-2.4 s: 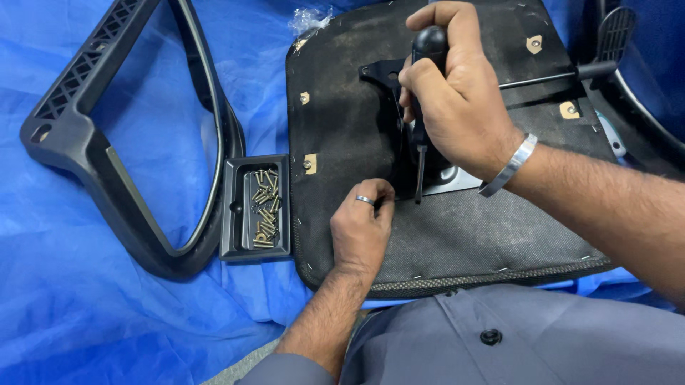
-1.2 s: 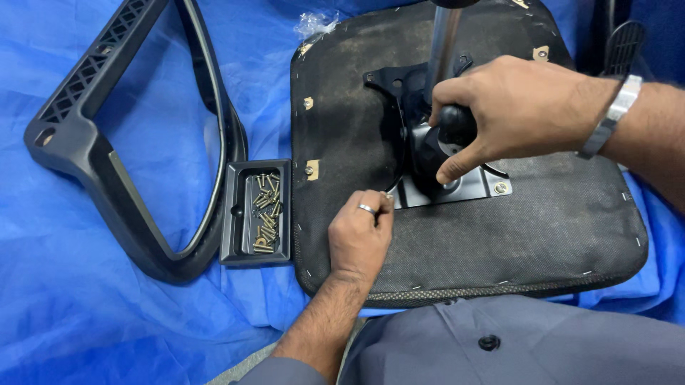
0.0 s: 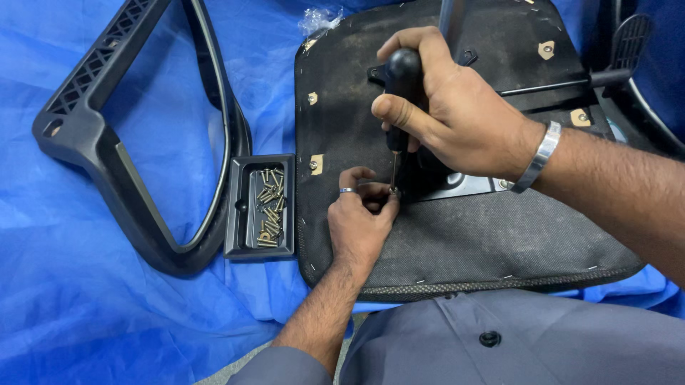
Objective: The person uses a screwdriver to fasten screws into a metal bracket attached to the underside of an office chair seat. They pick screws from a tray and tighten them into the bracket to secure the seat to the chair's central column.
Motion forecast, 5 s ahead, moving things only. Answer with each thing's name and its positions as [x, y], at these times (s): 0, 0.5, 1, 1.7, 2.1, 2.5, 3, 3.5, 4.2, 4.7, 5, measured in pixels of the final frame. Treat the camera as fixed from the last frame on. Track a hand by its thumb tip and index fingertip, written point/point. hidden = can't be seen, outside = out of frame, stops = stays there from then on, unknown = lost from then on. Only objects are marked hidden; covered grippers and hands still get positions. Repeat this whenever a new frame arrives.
black-handled screwdriver: [399, 118] [383, 124] [368, 131] [444, 73] [524, 91] [510, 103] [490, 114] [493, 119] [465, 118] [347, 178] [350, 179]
small metal screw: [394, 191] [392, 192] [389, 189] [389, 191] [382, 192] [357, 186] hidden hidden [341, 196] [328, 188] [309, 172]
small brass washer: hidden hidden hidden hidden hidden hidden hidden hidden [354, 211] [341, 207] [340, 189]
left hand: [393, 197]/[370, 176] [393, 198]/[371, 174] [393, 198]/[376, 170] [395, 193]/[386, 189] [391, 197]/[382, 184] [365, 188]/[363, 172] [417, 206]/[395, 181] [416, 205]/[395, 179] [307, 218]/[294, 205] [332, 195]/[323, 182] [313, 178]/[311, 172]
right hand: [378, 111]/[391, 57] [377, 127]/[368, 62] [361, 146]/[359, 75] [444, 13]/[429, 36] [508, 11]/[490, 39] [442, 88]/[483, 31] [445, 155]/[465, 84] [443, 145]/[475, 83] [424, 116]/[427, 81] [346, 201]/[360, 180] [345, 196]/[362, 185]

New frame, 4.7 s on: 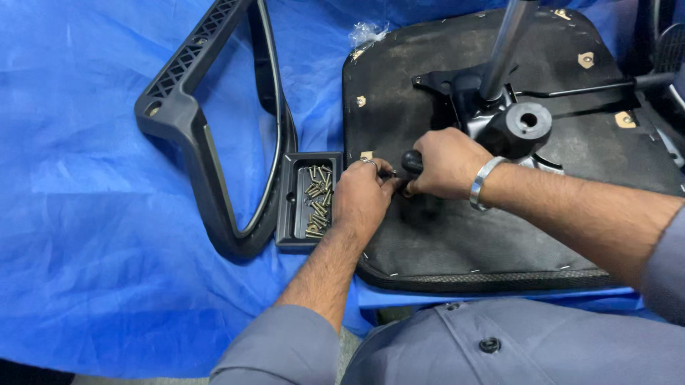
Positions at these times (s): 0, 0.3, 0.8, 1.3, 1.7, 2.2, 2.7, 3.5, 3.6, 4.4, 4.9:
black-handled screwdriver: [415, 166] [414, 169] [429, 153] [455, 143] [465, 137] [519, 133] [524, 144] [532, 119] [526, 107] [515, 102] [497, 28]
small metal screw: [393, 174] [374, 157] [379, 140] [402, 107] [416, 111] hidden hidden hidden [456, 93] [464, 92] [465, 88]
small brass washer: [407, 194] [408, 176] [410, 146] [413, 114] [417, 114] hidden hidden hidden hidden [462, 93] [464, 91]
left hand: [397, 181]/[387, 169] [379, 163]/[374, 157] [388, 141]/[385, 139] [405, 112]/[408, 104] [413, 106]/[421, 108] [415, 99]/[415, 99] [419, 108]/[426, 111] [449, 102]/[449, 105] [451, 95]/[452, 98] [461, 85]/[457, 89] [463, 80]/[462, 84]
right hand: [412, 188]/[427, 170] [406, 184]/[424, 175] [410, 168]/[426, 160] [418, 116]/[426, 98] [422, 112]/[433, 95] [464, 116]/[486, 99] [490, 118]/[500, 92] [506, 66]/[512, 77] [519, 46]/[515, 60] [507, 50]/[512, 47] outside/[518, 33]

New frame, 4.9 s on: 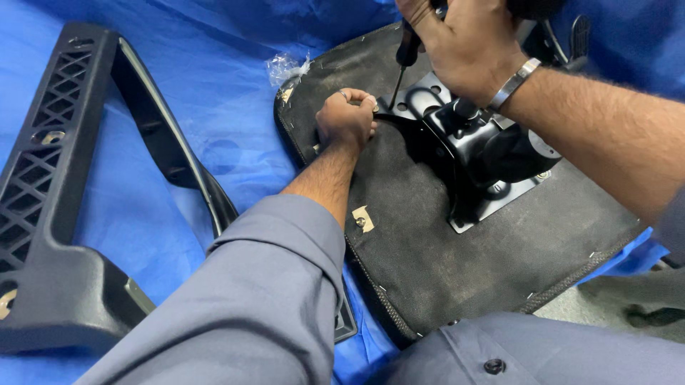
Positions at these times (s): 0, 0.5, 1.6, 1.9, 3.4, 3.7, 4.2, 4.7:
black-handled screwdriver: [411, 41] [408, 41] [391, 40] [390, 39] [371, 32] [371, 32] [377, 30] [381, 38]
right hand: [406, 4]/[433, 42] [396, 31]/[425, 14] [397, 42]/outside [395, 39]/outside [365, 18]/[375, 12] [370, 16]/[375, 6] [372, 11]/[383, 10] [381, 19]/outside

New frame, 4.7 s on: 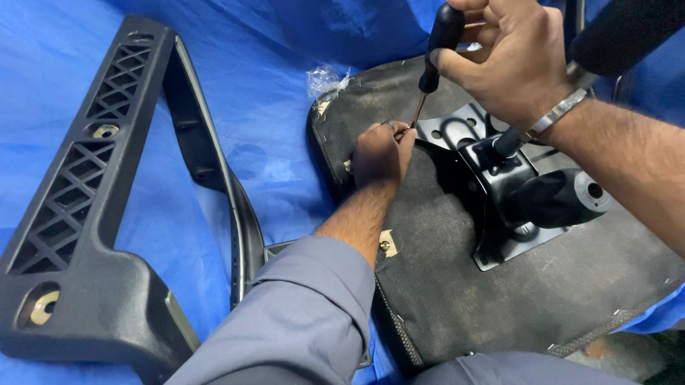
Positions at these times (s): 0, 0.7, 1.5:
right hand: [438, 47]/[449, 7] [435, 47]/[445, 25] [426, 48]/[429, 23]

